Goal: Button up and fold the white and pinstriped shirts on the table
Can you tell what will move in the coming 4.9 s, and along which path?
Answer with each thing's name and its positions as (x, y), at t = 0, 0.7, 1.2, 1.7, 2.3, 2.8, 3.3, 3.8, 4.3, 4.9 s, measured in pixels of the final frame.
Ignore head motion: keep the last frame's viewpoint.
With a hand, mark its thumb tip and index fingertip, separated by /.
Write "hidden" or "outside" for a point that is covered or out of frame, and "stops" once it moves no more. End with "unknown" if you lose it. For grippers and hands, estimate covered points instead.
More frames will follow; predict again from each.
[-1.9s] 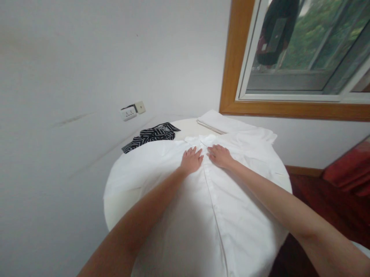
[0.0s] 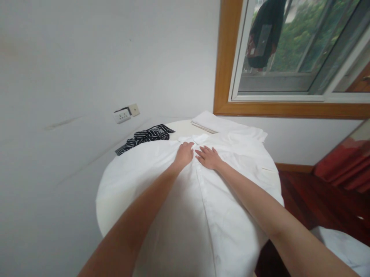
left hand: (191, 150)/(194, 144) (173, 147)/(175, 140) (140, 150)/(139, 146) (115, 154)/(113, 155) (183, 143)/(182, 138) (160, 159)/(158, 162) (154, 159)/(146, 164) (222, 163)/(227, 162) (168, 148)/(171, 145) (162, 138)/(164, 141)

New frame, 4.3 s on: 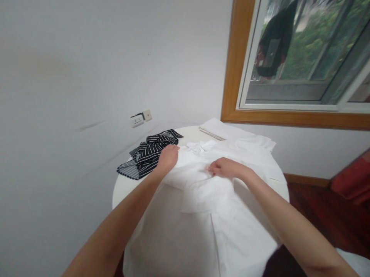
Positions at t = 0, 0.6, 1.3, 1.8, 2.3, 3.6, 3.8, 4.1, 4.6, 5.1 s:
left hand: (178, 152)/(181, 150) (172, 143)/(174, 145) (174, 157)/(173, 153) (161, 165)/(159, 160) (172, 167)/(175, 163) (185, 168)/(186, 160) (183, 165)/(182, 156) (177, 160)/(175, 150) (174, 158)/(171, 151) (173, 158)/(171, 151)
right hand: (208, 170)/(213, 177) (227, 182)/(222, 181) (233, 178)/(226, 177) (233, 172)/(232, 169) (245, 164)/(250, 166) unknown

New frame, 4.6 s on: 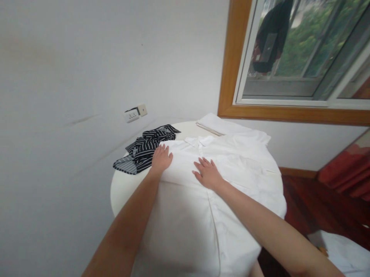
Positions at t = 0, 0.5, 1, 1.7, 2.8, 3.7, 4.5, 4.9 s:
left hand: (171, 153)/(168, 146) (171, 153)/(168, 146) (171, 153)/(168, 146) (171, 154)/(169, 147) (208, 171)/(208, 160) (192, 159)/(189, 151) (187, 149)/(187, 145) (189, 146)/(188, 143)
right hand: (194, 172)/(195, 163) (228, 186)/(228, 173) (226, 183)/(226, 168) (207, 192)/(202, 177) (226, 177)/(220, 172) (223, 181)/(219, 170) stops

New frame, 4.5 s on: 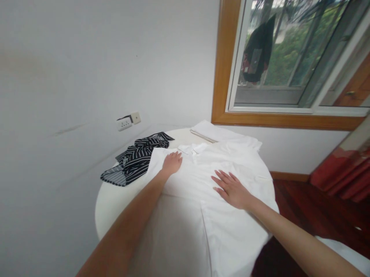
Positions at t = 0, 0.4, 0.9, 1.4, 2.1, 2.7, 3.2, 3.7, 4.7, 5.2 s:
white button-up shirt: (200, 204) (200, 204) (201, 205) (204, 203) (202, 201) (202, 201) (202, 200) (198, 202) (200, 206) (196, 212)
left hand: (181, 157)/(180, 153) (182, 154)/(181, 151) (186, 170)/(186, 162) (186, 170)/(186, 162) unknown
right hand: (216, 190)/(212, 177) (216, 189)/(211, 177) (228, 159)/(225, 153) (238, 143)/(241, 145) (225, 140)/(228, 142) (219, 146)/(220, 149) (237, 152)/(237, 154) (203, 162)/(206, 166) (238, 168)/(240, 170) (183, 195)/(188, 196)

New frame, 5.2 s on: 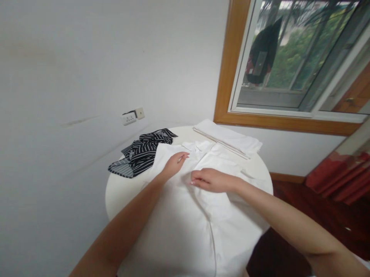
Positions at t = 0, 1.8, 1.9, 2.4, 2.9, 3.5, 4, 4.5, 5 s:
right hand: (191, 186)/(195, 188) (230, 141)/(232, 143) (229, 140)/(232, 142) (228, 136)/(229, 139) (232, 147)/(237, 151) (237, 147)/(241, 151) (241, 157)/(245, 159) (235, 157)/(235, 154) (224, 165)/(222, 159)

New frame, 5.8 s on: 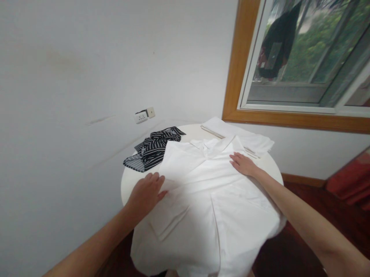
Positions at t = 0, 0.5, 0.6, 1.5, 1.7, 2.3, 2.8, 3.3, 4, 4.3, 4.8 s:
white button-up shirt: (208, 199) (208, 194) (209, 195) (209, 194) (208, 195) (205, 202) stops
left hand: (169, 188)/(165, 185) (192, 202)/(201, 186) (193, 208)/(201, 193) (189, 197)/(197, 195) (192, 193)/(200, 183) (183, 217)/(190, 194) (201, 176)/(201, 172) (188, 183)/(184, 183) (208, 194)/(213, 182) (209, 200)/(212, 182) unknown
right hand: (231, 161)/(230, 155) (218, 158)/(218, 152) (221, 155)/(220, 150) (221, 154)/(220, 152) (221, 165)/(222, 157) (224, 174)/(226, 163) (222, 176)/(225, 165) unknown

